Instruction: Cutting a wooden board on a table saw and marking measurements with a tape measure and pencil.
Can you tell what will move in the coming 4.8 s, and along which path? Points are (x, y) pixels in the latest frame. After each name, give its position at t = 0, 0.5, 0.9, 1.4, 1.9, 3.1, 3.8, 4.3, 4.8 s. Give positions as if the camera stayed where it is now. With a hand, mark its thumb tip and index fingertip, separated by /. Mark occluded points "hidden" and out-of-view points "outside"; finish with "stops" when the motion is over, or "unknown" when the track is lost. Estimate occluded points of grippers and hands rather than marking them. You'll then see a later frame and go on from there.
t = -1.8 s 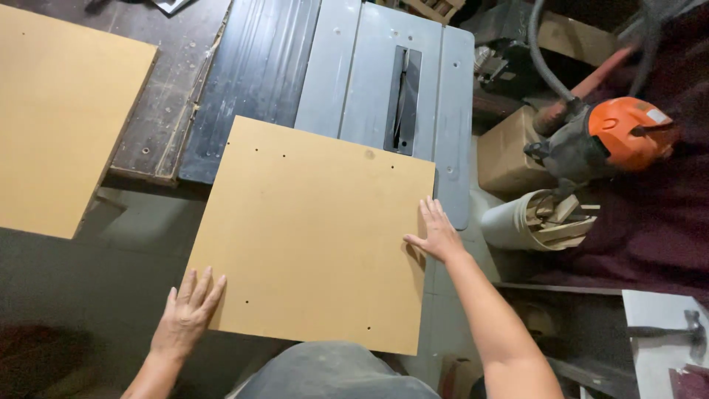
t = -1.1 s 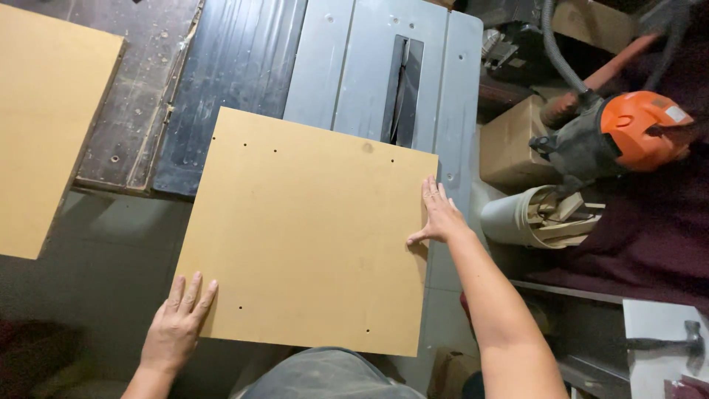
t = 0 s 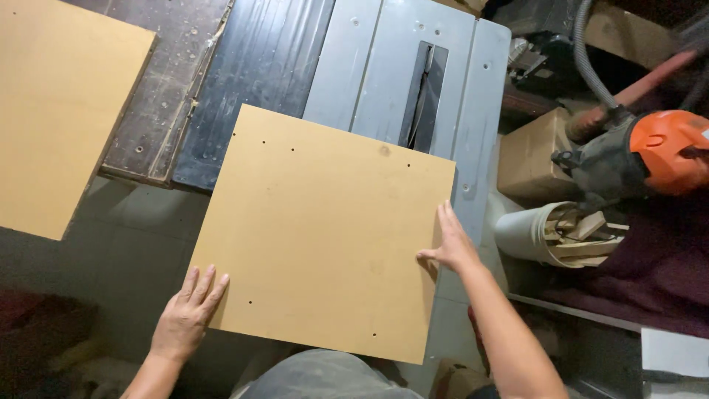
square tan wooden board: (325, 233) (323, 230) (329, 235) (326, 233) (327, 228) (330, 217) (332, 205) (334, 195) (335, 188)
left hand: (195, 302)/(225, 279) (196, 304)/(224, 277) (206, 303)/(229, 279) (203, 299)/(226, 276) (203, 303)/(229, 272) (203, 295)/(233, 259) (205, 293)/(235, 247) (210, 266)/(238, 236) (219, 257)/(242, 230)
right hand: (416, 258)/(442, 205) (418, 296)/(426, 281) (421, 298)/(429, 282) (419, 297)/(422, 285) (421, 268)/(444, 208) (422, 258)/(445, 198) (424, 248)/(448, 189) (426, 239)/(449, 182) (427, 233)/(447, 178)

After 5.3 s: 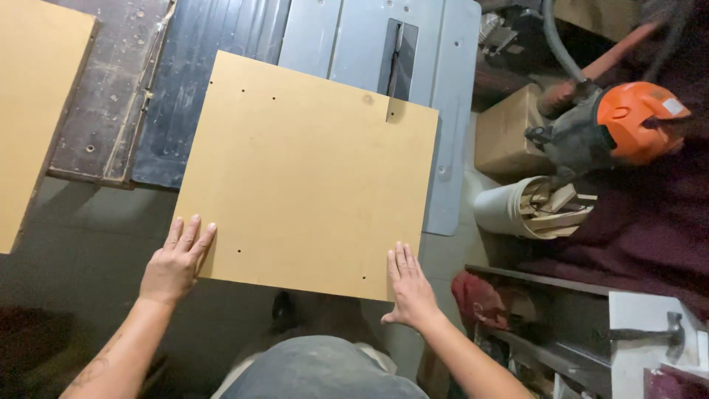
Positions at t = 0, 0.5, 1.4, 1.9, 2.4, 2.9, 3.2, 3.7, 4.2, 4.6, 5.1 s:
square tan wooden board: (307, 178) (308, 174) (311, 163) (314, 151) (316, 138) (318, 123) (319, 115) (321, 113) (322, 108) (323, 96) (328, 81)
left hand: (197, 254)/(215, 227) (201, 251)/(219, 223) (195, 251)/(221, 210) (199, 231)/(224, 196) (207, 213)/(227, 182) (214, 195)/(231, 168) (209, 189)/(234, 158) (243, 217)/(254, 163) (247, 207)/(257, 154) (250, 196)/(259, 143) (254, 180)/(262, 127)
right hand: (381, 323)/(390, 254) (399, 297)/(395, 245) (400, 285)/(397, 233) (400, 273)/(402, 220) (402, 260)/(403, 207) (404, 246)/(406, 193) (403, 241)/(406, 187) (409, 240)/(415, 185) (409, 230)/(415, 176) (410, 221)/(416, 166) (411, 206)/(419, 151)

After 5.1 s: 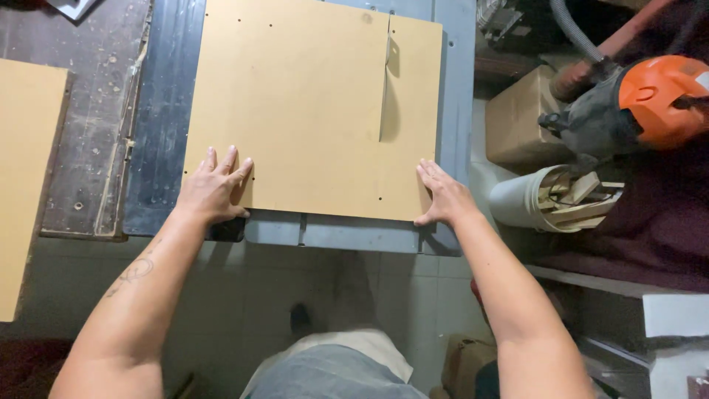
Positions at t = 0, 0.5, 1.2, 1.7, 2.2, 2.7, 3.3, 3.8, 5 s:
square tan wooden board: (314, 106) (317, 83) (317, 59) (320, 43) (319, 33) (320, 24) (303, 11) outside (217, 4)
narrow tan wooden strip: hidden hidden hidden hidden hidden hidden (417, 63) (434, 60) (267, 151)
left hand: (247, 218)/(249, 162) (249, 201)/(252, 146) (250, 180)/(254, 125) (252, 169)/(255, 114) (253, 157)/(257, 102) (256, 148)/(257, 93) (259, 131)/(262, 71) (234, 111)/(236, 56) (207, 292)/(233, 259)
right hand: (415, 228)/(419, 167) (416, 211)/(420, 152) (418, 193)/(421, 134) (420, 182)/(423, 124) (421, 171)/(423, 114) (422, 162)/(423, 105) (428, 148)/(427, 91) (463, 150)/(460, 100) (333, 289)/(339, 272)

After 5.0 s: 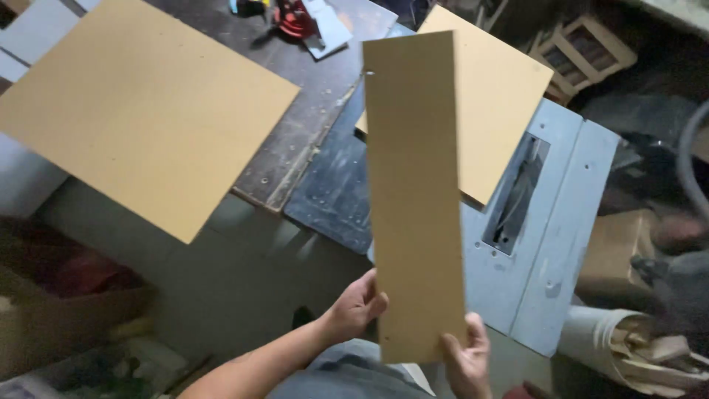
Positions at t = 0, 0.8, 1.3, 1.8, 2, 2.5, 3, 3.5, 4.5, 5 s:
square tan wooden board: (487, 105) (432, 83) (442, 73) (442, 95) (446, 103) (439, 120) (416, 142) (394, 165) stops
narrow tan wooden strip: (415, 197) (137, 144) (127, 144) stops
yellow and black tape measure: (250, 6) (250, 6) (250, 6) (250, 6) (250, 6) (250, 6) (250, 6) (250, 6) (244, 170) (309, 261)
light blue pen: (234, 4) (234, 4) (234, 4) (234, 4) (234, 4) (234, 4) (234, 4) outside (221, 113) (287, 249)
left hand: (378, 290)/(392, 272) (129, 173)/(117, 187) (271, 127)/(265, 113) (356, 120)/(341, 104) (358, 120)/(344, 105) (341, 128)/(328, 121) (272, 134)/(258, 134) (240, 3)/(219, 4) (241, 109)/(247, 122) (294, 269)/(289, 249)
right hand: (447, 333)/(453, 320) (348, 157)/(376, 141) (329, 149)/(373, 131) (404, 189)/(432, 202) (436, 197)/(468, 219) (408, 223)/(439, 228) unknown

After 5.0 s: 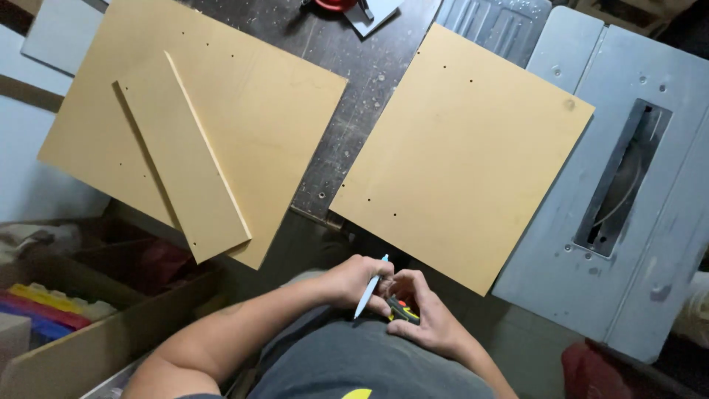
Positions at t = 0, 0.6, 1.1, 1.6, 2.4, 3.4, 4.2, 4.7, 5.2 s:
yellow and black tape measure: (403, 309) (429, 256) (417, 255) (407, 247) (423, 264) (436, 277) (413, 262) stops
light blue pen: (371, 287) (198, 137) (298, 173) (285, 174) (304, 184) (262, 157) (304, 177) (308, 172) (298, 162)
left hand: (386, 314)/(376, 292) (214, 156)/(208, 145) (315, 185)/(306, 169) (292, 180)/(293, 177) (316, 191)/(314, 182) (273, 169)/(267, 163) (312, 183)/(309, 184) (322, 179)/(317, 175) (322, 171)/(325, 168)
right hand: (385, 328)/(389, 285) (416, 251)/(416, 251) (405, 240)/(406, 245) (395, 231)/(396, 237) (410, 242)/(413, 252) (423, 249)/(425, 261) (402, 235)/(408, 251) stops

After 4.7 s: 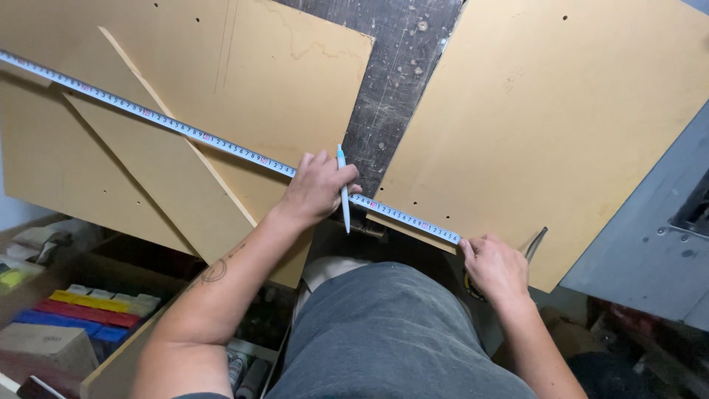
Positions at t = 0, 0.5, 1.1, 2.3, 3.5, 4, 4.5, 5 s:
yellow and black tape measure: (476, 277) (476, 278) (526, 184) (582, 118) (576, 124) (575, 122) (572, 123) (570, 126)
light blue pen: (343, 188) (331, 184) (373, 95) outside outside outside outside (525, 11)
left hand: (360, 188)/(351, 181) (361, 184)/(364, 176) (394, 90)/(391, 84) outside (450, 4)/outside (449, 5)/outside (471, 2)/outside (554, 31)/(555, 28)
right hand: (462, 244)/(465, 255) (462, 241)/(466, 255) (519, 143)/(514, 152) (575, 68)/(564, 92) (572, 74)/(562, 98) stops

